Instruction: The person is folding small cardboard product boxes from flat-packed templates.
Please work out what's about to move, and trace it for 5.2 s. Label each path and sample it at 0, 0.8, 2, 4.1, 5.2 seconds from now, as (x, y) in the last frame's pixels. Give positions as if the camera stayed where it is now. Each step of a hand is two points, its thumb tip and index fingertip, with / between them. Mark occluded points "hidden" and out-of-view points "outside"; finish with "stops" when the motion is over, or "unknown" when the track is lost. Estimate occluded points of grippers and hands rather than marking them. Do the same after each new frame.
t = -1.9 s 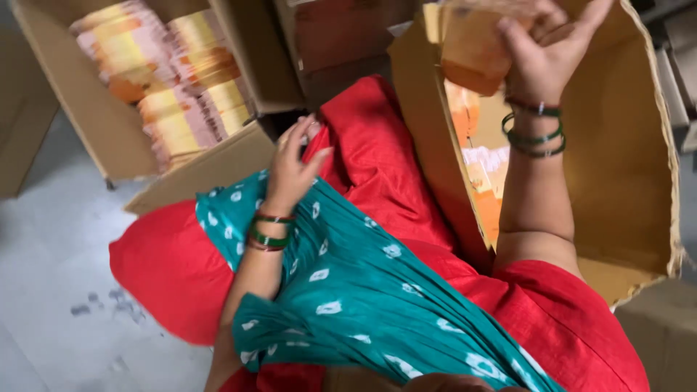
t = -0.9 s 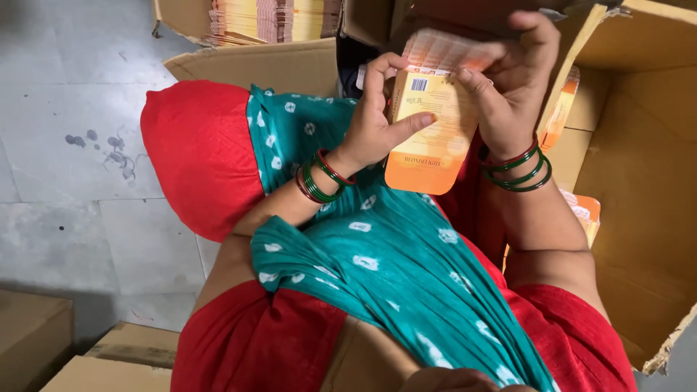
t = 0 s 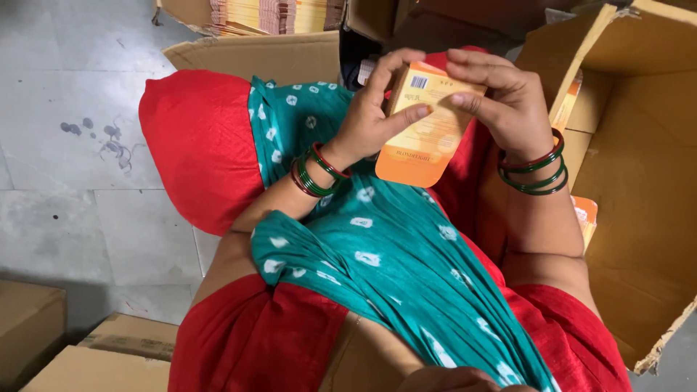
orange and yellow product box: hidden (561, 122) (429, 99) hidden hidden
orange and yellow product box: hidden hidden hidden (624, 113) (468, 81)
left hand: (427, 111)/(417, 60) (438, 120)/(430, 58) (434, 134)/(411, 48) (435, 127)/(417, 51) (441, 147)/(423, 62)
right hand: (455, 99)/(454, 69) (579, 82)/(597, 74) (435, 113)/(470, 64) unknown

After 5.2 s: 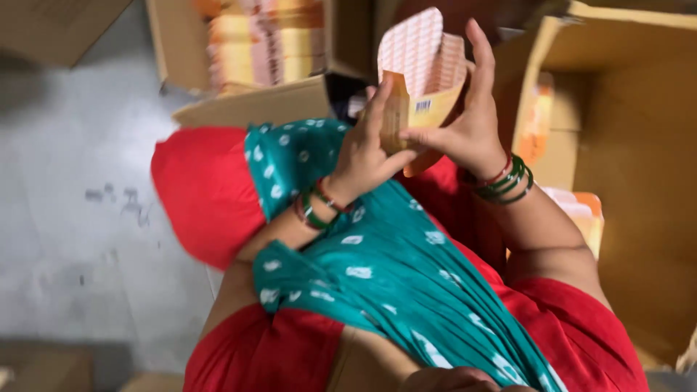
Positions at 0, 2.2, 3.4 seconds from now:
orange and yellow product box: hidden (589, 107) (405, 105)
left hand: (418, 158)/(386, 84) (410, 140)/(399, 94) (408, 144)/(367, 73)

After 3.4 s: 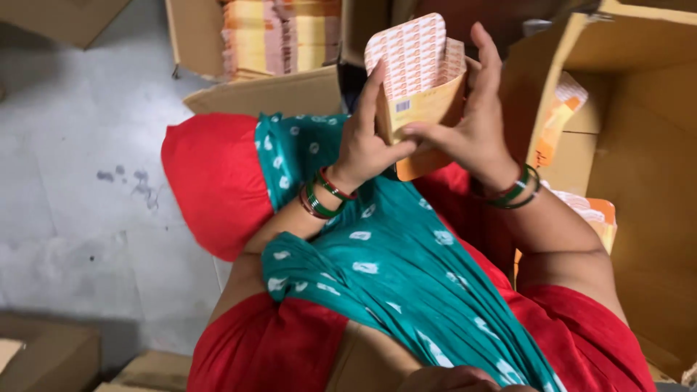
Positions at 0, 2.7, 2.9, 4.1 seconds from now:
orange and yellow product box: hidden (568, 103) (595, 84) (416, 145)
left hand: (419, 140)/(382, 66) (418, 132)/(411, 97) (413, 141)/(410, 104) (414, 144)/(380, 89)
right hand: (404, 129)/(473, 36) (560, 88)/(607, 89) (638, 46)/(652, 41) (440, 121)/(440, 98)

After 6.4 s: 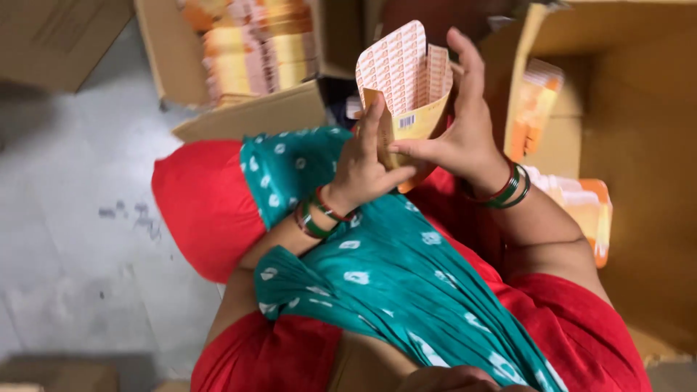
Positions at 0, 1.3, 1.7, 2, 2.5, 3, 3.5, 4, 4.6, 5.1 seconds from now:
orange and yellow product box: (408, 107) (408, 144) (403, 147) (419, 108) hidden hidden hidden hidden hidden hidden
orange and yellow product box: hidden hidden hidden hidden (537, 106) (567, 86) (412, 104) (405, 137) (412, 145) (407, 135)
left hand: (417, 168)/(372, 95) (408, 157)/(382, 91) (404, 152)/(383, 96) (412, 166)/(372, 109) (402, 149)/(380, 96) (410, 153)/(404, 112) (416, 156)/(373, 86) (407, 153)/(357, 86) (411, 158)/(370, 88) (410, 160)/(378, 110)
right hand: (410, 133)/(488, 32) (424, 102)/(427, 94) (423, 100)/(424, 99) (442, 115)/(452, 103) (546, 75)/(568, 64) (557, 77)/(605, 64) (400, 142)/(456, 47) (428, 107)/(436, 98) (433, 102)/(435, 94) (433, 124)/(437, 107)

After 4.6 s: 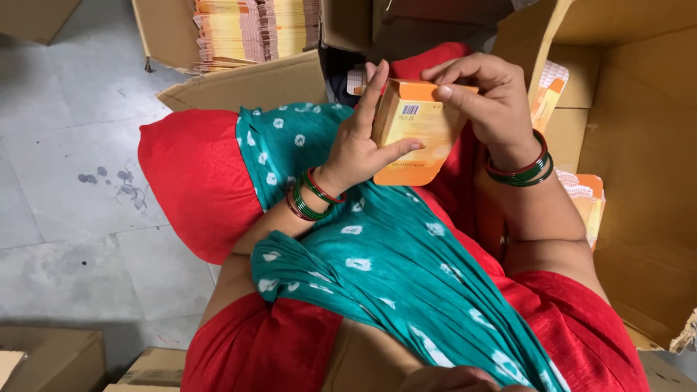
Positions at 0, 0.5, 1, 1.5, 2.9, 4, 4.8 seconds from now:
orange and yellow product box: hidden hidden (603, 107) (637, 82) (444, 136) hidden hidden
orange and yellow product box: hidden hidden hidden hidden (557, 101) (557, 101) (611, 85)
left hand: (417, 145)/(382, 65) (417, 146)/(392, 89) (423, 137)/(397, 65) (426, 141)/(425, 90) (420, 141)/(383, 63) (417, 138)/(401, 71) (435, 151)/(437, 94)
right hand: (447, 86)/(450, 77) (447, 109)/(453, 91) unknown

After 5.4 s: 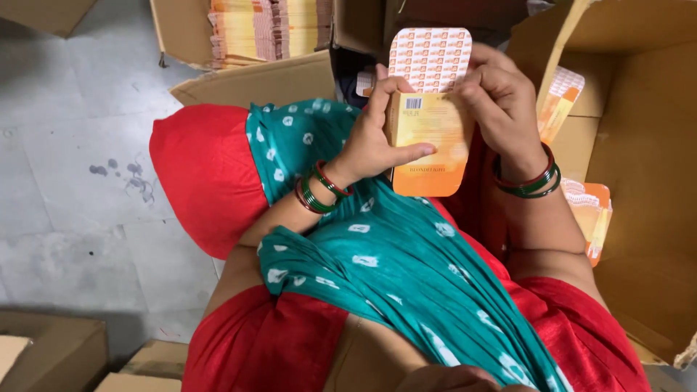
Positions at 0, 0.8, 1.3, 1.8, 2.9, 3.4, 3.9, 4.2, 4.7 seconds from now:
orange and yellow product box: (431, 118) (439, 136) (435, 122) hidden hidden hidden hidden hidden hidden
orange and yellow product box: (559, 100) (559, 100) (559, 100) (559, 100) (451, 93) (432, 127) (441, 131) (439, 135) (468, 95)
left hand: (429, 148)/(410, 87) (433, 150)/(404, 66) (435, 162)/(415, 96) (427, 132)/(405, 68) (439, 138)/(403, 63) (432, 141)/(385, 61) (432, 146)/(403, 68) (432, 145)/(410, 68) (439, 160)/(415, 85)
right hand: (450, 101)/(459, 85) (468, 97)/(470, 85) (466, 129)/(476, 113) (563, 92)/(596, 80) (449, 120)/(513, 24) (473, 84)/(510, 41) (472, 93)/(474, 80) (468, 90)/(472, 83) (501, 106)/(518, 87)

